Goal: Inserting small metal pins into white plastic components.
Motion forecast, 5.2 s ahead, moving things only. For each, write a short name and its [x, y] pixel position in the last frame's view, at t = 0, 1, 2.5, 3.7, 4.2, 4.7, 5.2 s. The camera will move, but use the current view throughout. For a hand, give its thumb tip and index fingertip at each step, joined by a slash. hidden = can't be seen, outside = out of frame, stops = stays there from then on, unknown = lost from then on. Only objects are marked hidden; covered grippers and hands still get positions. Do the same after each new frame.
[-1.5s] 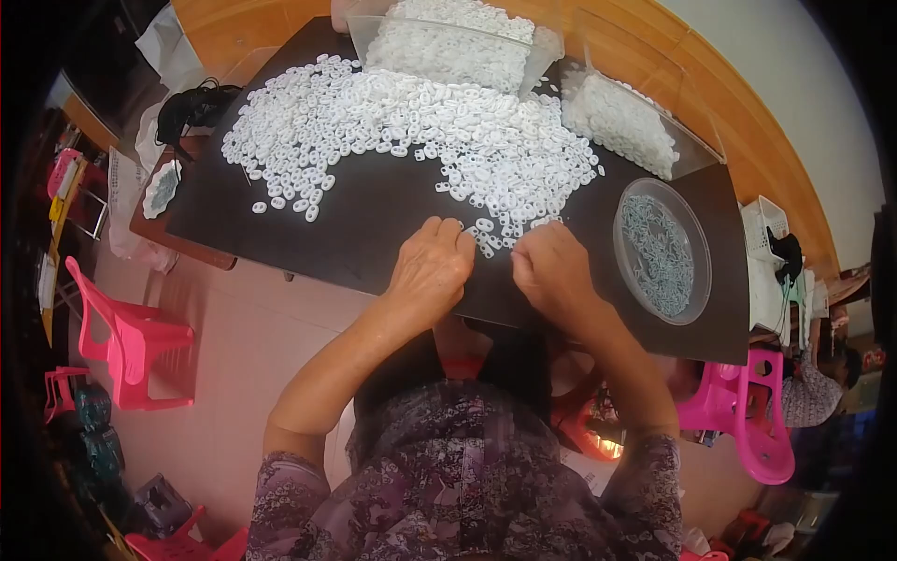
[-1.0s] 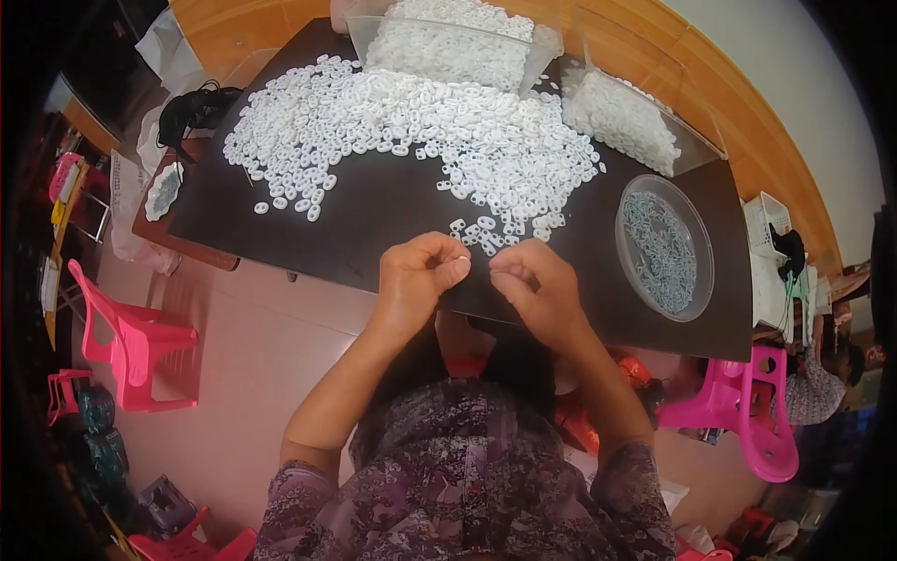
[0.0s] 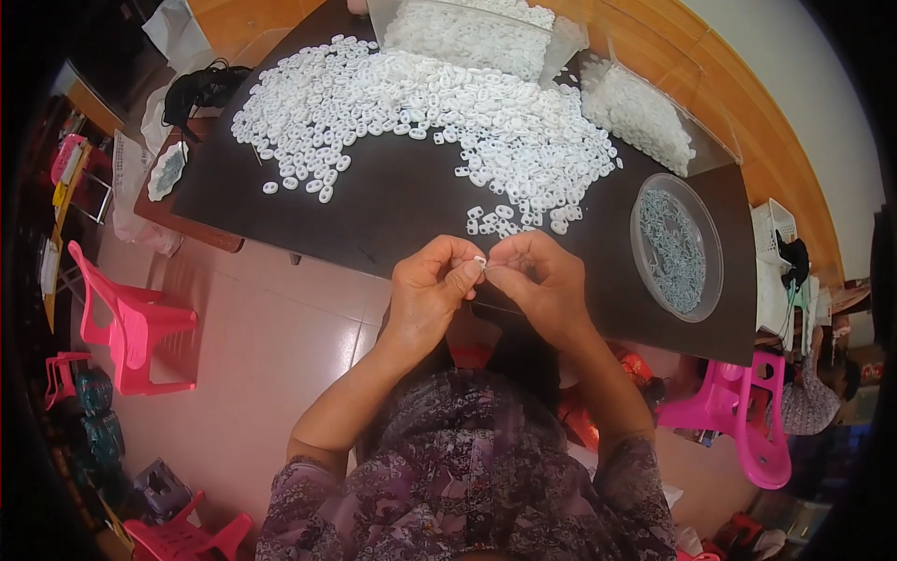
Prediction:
small white plastic insert: [479, 261] [474, 262] [453, 245] [459, 237] [461, 245] [467, 253] [462, 253]
left hand: [480, 261]/[482, 263] [474, 265]/[474, 264] [450, 247]/[455, 241] [454, 239]/[461, 237] [458, 248]/[463, 238] [468, 256]/[470, 244] [465, 257]/[468, 248]
right hand: [492, 271]/[496, 258] [482, 271]/[484, 256] [524, 212]/[522, 205] [481, 254]/[485, 241] [498, 247]/[495, 228] [501, 245]/[495, 228] [490, 251]/[486, 237]

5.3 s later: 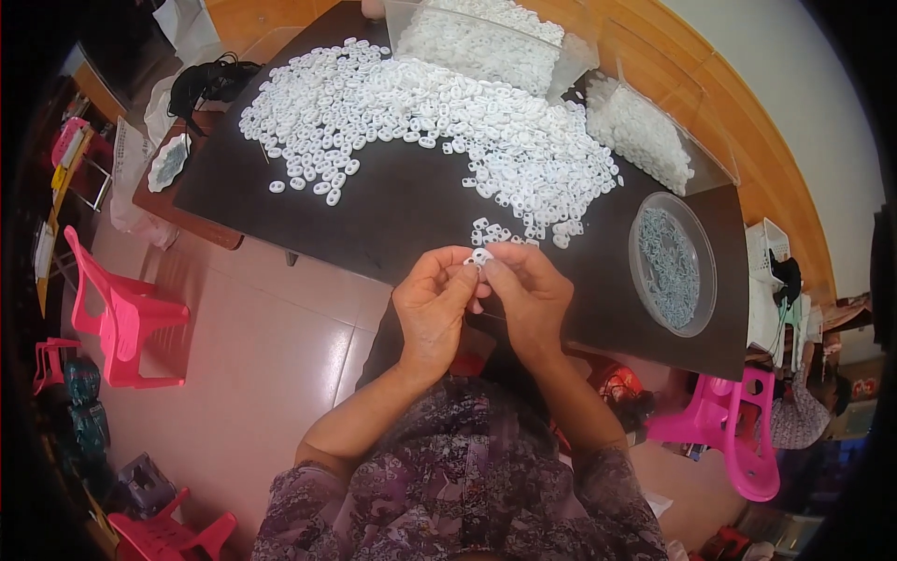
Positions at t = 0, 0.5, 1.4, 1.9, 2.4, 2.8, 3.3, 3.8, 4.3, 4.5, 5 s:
white oval plastic shell: [482, 257] [479, 264] [476, 270] [474, 273] [480, 281] [479, 282] [640, 170] hidden hidden hidden hidden
left hand: [471, 267]/[474, 254] [469, 270]/[474, 248] [463, 272]/[471, 252] [464, 276]/[470, 255] [466, 282]/[474, 266] [464, 281]/[473, 270] [460, 185]/[458, 172] [463, 184]/[461, 182] [490, 256]/[492, 252] [497, 272]/[502, 268] [512, 285]/[515, 282]
right hand: [493, 264]/[489, 251] [488, 275]/[487, 263] [485, 283]/[487, 258] [477, 286]/[483, 261] [479, 285]/[488, 267] [476, 288]/[487, 269] [649, 176]/[652, 167] [706, 134]/[710, 129] [643, 251]/[642, 248] [648, 251]/[648, 251] [639, 259]/[641, 262]

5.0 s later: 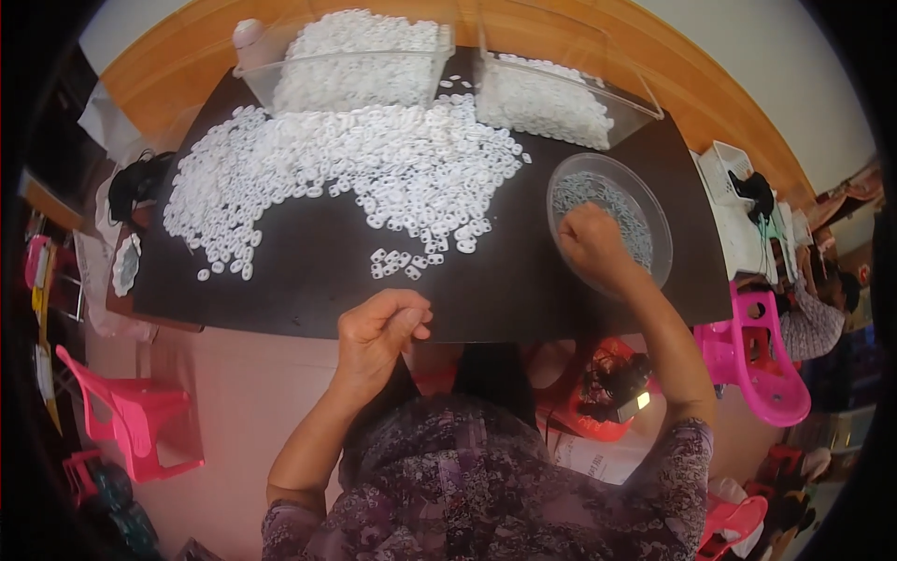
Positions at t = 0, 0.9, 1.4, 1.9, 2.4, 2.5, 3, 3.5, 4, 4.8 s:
small white plastic insert: [394, 303] [392, 311] [388, 317] [390, 320] [388, 309] [389, 311] [379, 313] [392, 308] [400, 293] [389, 299]
white oval plastic shell: hidden [457, 248] [457, 248] [457, 248] [457, 248] [457, 248] [466, 244] [473, 241] [439, 259] [402, 287]
small metal pin: hidden [407, 313] [401, 317] [400, 314] [399, 310] [401, 312] [390, 313] [403, 308] [412, 291] hidden
left hand: [418, 309]/[423, 303] [395, 317]/[393, 293] [389, 323]/[385, 301] [392, 324]/[384, 307] [389, 318]/[380, 294] [389, 318]/[380, 294] [380, 319]/[381, 301] [391, 311]/[394, 298] [400, 296]/[405, 283] [390, 303]/[393, 291]
right hand: [569, 233]/[573, 234] [419, 311]/[417, 301] [411, 318]/[411, 308] [410, 320]/[408, 314] [409, 309]/[407, 306] [408, 310]/[406, 306] [464, 257]/[463, 251] [476, 244]/[480, 239] [451, 255]/[445, 249] [418, 286]/[411, 276]

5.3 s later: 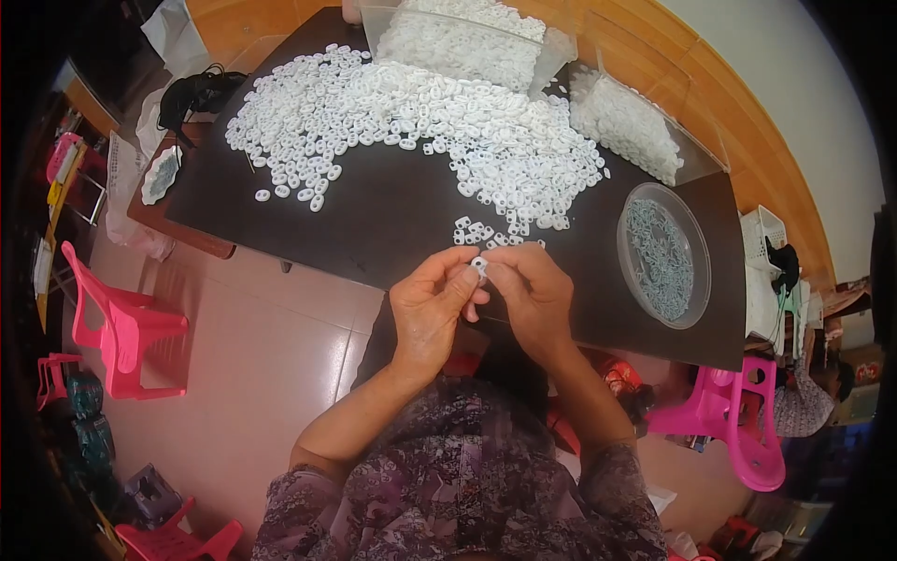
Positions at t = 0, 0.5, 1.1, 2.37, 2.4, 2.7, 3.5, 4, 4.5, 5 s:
white oval plastic shell: [481, 265] [480, 268] [478, 274] [466, 284] [465, 285] [463, 286] [560, 226] [706, 96] hidden hidden
left hand: [472, 271]/[476, 253] [468, 266]/[471, 256] [468, 274]/[471, 262] [450, 285]/[457, 273] [450, 285]/[456, 273] [447, 286]/[452, 274] [508, 393]/[528, 369] [494, 553]/[505, 549] [449, 244]/[451, 232] [456, 244]/[457, 236]
right hand: [497, 268]/[491, 259] [485, 282]/[488, 258] [480, 289]/[487, 261] [456, 298]/[474, 270] [456, 297]/[474, 270] [453, 298]/[470, 272] [567, 238]/[568, 229] [708, 95]/[709, 92] [662, 135]/[658, 122] unknown

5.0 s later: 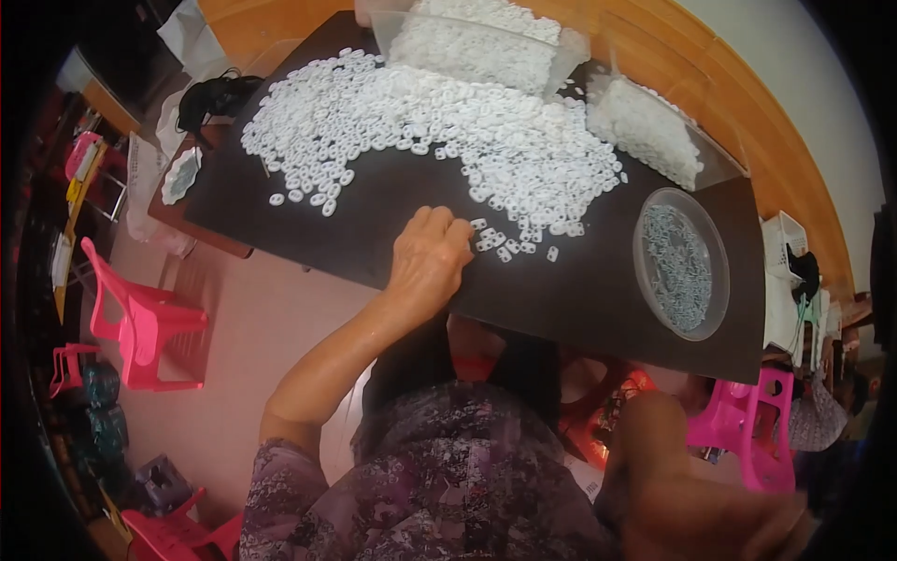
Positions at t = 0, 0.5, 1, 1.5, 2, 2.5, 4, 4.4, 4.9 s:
small white plastic insert: hidden [460, 256] [462, 265] [476, 264] [479, 258] [479, 262] [487, 276] stops
left hand: [466, 250]/[466, 242] [463, 258]/[456, 256] [468, 270]/[460, 269] [477, 269]/[475, 259] [481, 261]/[482, 260] [483, 265]/[484, 259] [492, 274]/[491, 275] stops

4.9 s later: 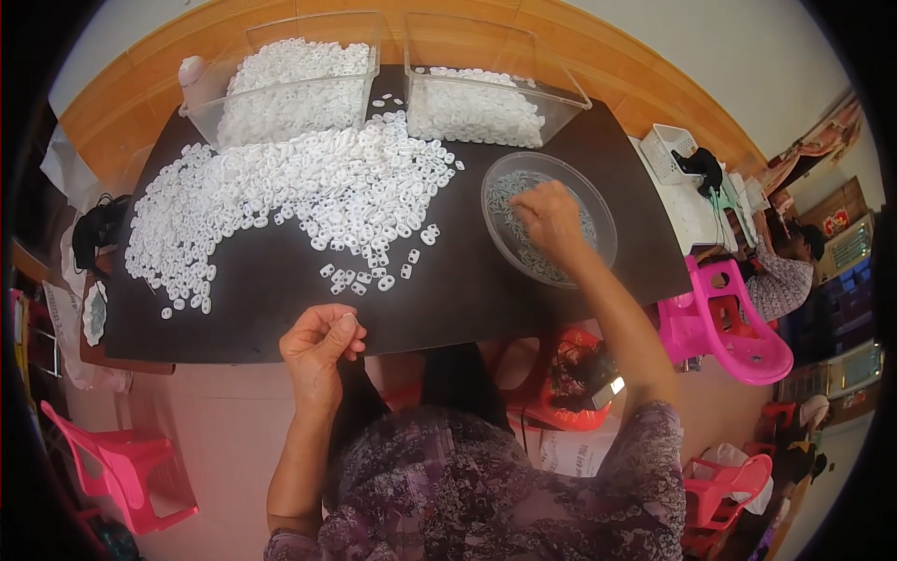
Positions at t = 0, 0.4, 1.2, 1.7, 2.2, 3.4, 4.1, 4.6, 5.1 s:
small white plastic insert: [348, 316] [347, 314] [350, 314] [349, 313] [348, 313] [337, 318] [329, 321] stops
left hand: [349, 313]/[352, 312] [349, 313]/[351, 313] [349, 313]/[352, 312] [351, 309]/[357, 304] [345, 317]/[346, 309] [332, 320]/[339, 319] [325, 325]/[331, 320] [330, 329]/[333, 323] [331, 333]/[332, 322]
right hand: [520, 210]/[517, 203] [511, 217]/[507, 213] [502, 212]/[509, 212] [483, 234]/[483, 230] [369, 318]/[363, 310] [357, 322]/[353, 309] [353, 323]/[349, 309] [349, 324]/[345, 311] [345, 327]/[340, 314]

